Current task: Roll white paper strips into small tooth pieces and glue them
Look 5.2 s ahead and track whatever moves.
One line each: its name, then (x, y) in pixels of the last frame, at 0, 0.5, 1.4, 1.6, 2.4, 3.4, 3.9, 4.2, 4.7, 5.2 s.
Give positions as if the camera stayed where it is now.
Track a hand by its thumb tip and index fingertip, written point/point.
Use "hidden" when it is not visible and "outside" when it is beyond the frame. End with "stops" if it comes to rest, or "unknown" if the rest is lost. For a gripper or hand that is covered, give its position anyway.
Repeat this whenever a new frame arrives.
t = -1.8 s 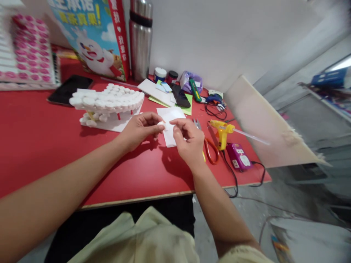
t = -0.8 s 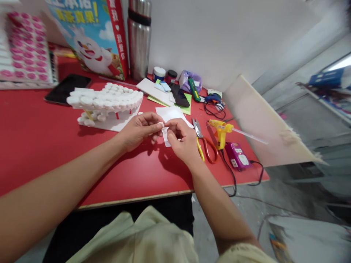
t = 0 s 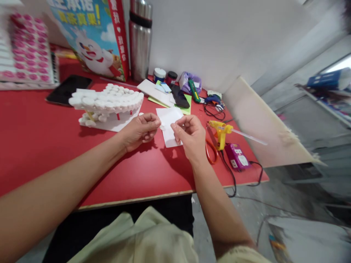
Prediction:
small white rolled paper piece: (161, 125) (159, 122) (164, 127) (163, 125) (163, 123) (162, 126) (163, 128) (165, 127) (166, 127) (168, 130)
yellow-handled scissors: hidden hidden (197, 143) (199, 143) (195, 151) (175, 150) (175, 151) (177, 151) (204, 144) (197, 149)
left hand: (167, 123)/(156, 124) (163, 120)/(155, 123) (167, 126)/(164, 123) (166, 124)/(162, 122) (165, 126)/(161, 120) (168, 128)/(162, 124) (168, 129)/(162, 124) (169, 129)/(163, 124) (167, 130)/(166, 122) (170, 133)/(167, 126)
right hand: (172, 123)/(178, 125) (185, 117)/(185, 129) (200, 149)/(204, 142) (201, 149)/(205, 143) (180, 160)/(195, 139) (163, 162)/(176, 136) (164, 157)/(175, 138) (170, 154)/(175, 140) (202, 144)/(209, 137) (197, 138)/(192, 123)

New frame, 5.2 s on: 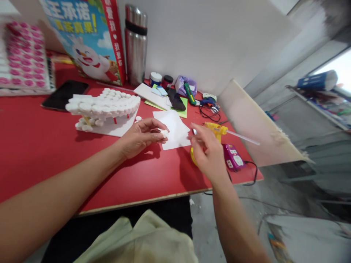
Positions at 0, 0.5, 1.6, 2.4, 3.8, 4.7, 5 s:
small white rolled paper piece: (164, 133) (158, 126) (161, 131) stops
left hand: (166, 136)/(163, 130) (162, 129)/(158, 122) (161, 134)/(164, 113) (161, 134)/(162, 113) (164, 136)/(166, 117) (163, 133)/(164, 129) (161, 134)/(164, 130)
right hand: (192, 140)/(188, 125) (190, 109)/(185, 123) (161, 125)/(162, 132) (158, 132)/(159, 133) (167, 122)/(168, 126) (160, 129)/(163, 135) (159, 130)/(160, 135)

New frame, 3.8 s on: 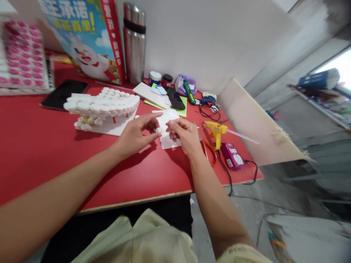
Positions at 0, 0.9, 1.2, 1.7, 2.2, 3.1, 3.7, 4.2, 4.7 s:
small white rolled paper piece: (159, 131) (160, 128) (159, 130) (145, 119) (144, 121) hidden hidden hidden hidden
white tissue paper sheet: (168, 127) (168, 127) (168, 127) (168, 127) (172, 129) (184, 117) (155, 125) (154, 124) (163, 127)
left hand: (163, 134)/(166, 115) (162, 132)/(164, 128) (161, 133)/(164, 129) (146, 121)/(145, 120) (142, 123)/(143, 125) (162, 126)/(160, 117) (154, 122)/(152, 116) (154, 123)/(153, 115) (163, 131)/(162, 123)
right hand: (167, 121)/(167, 125) (159, 128)/(162, 134) (158, 129)/(160, 134) (187, 118)/(187, 110) (184, 120)/(180, 118) (196, 116)/(192, 120) (201, 116)/(205, 104) (201, 112)/(198, 111) (180, 116)/(173, 123)

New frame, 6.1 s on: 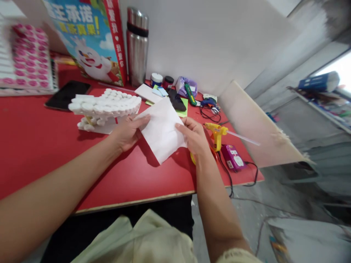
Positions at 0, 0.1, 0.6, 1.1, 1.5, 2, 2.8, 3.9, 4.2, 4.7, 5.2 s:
white tissue paper sheet: (162, 129) (164, 133) (169, 141) (166, 141) (168, 141) (170, 140) (170, 142) (164, 142) (171, 160) (178, 155) (181, 158)
left hand: (153, 117)/(153, 115) (153, 118)/(152, 118) (150, 122)/(152, 121) (155, 124)/(150, 120) (157, 128)/(155, 125) (155, 123)/(155, 121) (154, 128)/(156, 125) (152, 122)/(152, 122) (157, 135)/(157, 133) (157, 130)/(160, 130) (158, 132)/(163, 134)
right hand: (173, 125)/(177, 127) (174, 126)/(176, 125) (179, 128)/(176, 125) (177, 129)/(171, 129) (171, 131)/(174, 124) (176, 132)/(176, 127) (202, 113)/(196, 112) (163, 131)/(160, 130) (178, 113)/(163, 126) (156, 133)/(158, 137) (159, 131)/(160, 138)

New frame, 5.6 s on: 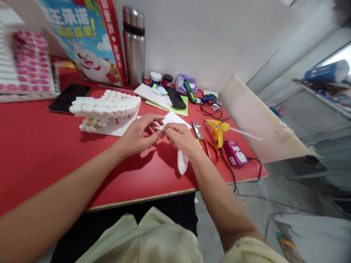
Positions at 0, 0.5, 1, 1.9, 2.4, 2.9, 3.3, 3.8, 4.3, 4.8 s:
white tissue paper sheet: (181, 155) (180, 154) (178, 148) (179, 158) stops
left hand: (161, 130)/(164, 123) (158, 133)/(155, 138) (152, 111)/(153, 130) (157, 132)/(154, 140) (157, 131)/(155, 136) (155, 135)/(156, 132) (161, 129)/(166, 133) (158, 128)/(159, 135) (156, 126)/(154, 134) (154, 129)/(153, 133)
right hand: (164, 130)/(165, 137) (161, 131)/(163, 138) (164, 127)/(164, 134) (162, 133)/(166, 141) (161, 131)/(165, 140) (160, 130)/(164, 140) (164, 129)/(164, 137) (160, 128)/(162, 138) (159, 127)/(159, 129) (159, 127)/(161, 133)

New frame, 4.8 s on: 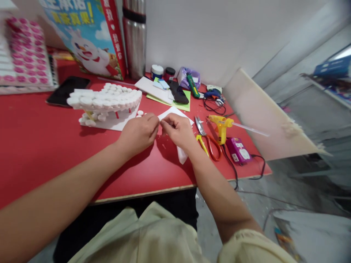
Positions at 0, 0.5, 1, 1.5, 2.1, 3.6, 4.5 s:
white tissue paper sheet: (181, 153) (181, 153) (180, 152) (173, 143) (174, 147) (175, 147) (177, 145)
left hand: (155, 125)/(155, 129) (162, 123)/(159, 125) (162, 120)/(163, 126) (155, 117)/(158, 123) (158, 121)/(161, 126) (159, 121)/(161, 126) (158, 117)/(160, 122)
right hand: (161, 122)/(162, 129) (162, 120)/(161, 125) (160, 119)/(158, 124) (161, 116)/(160, 123) (181, 106)/(191, 116) (183, 109)/(192, 116) (154, 121)/(160, 120)

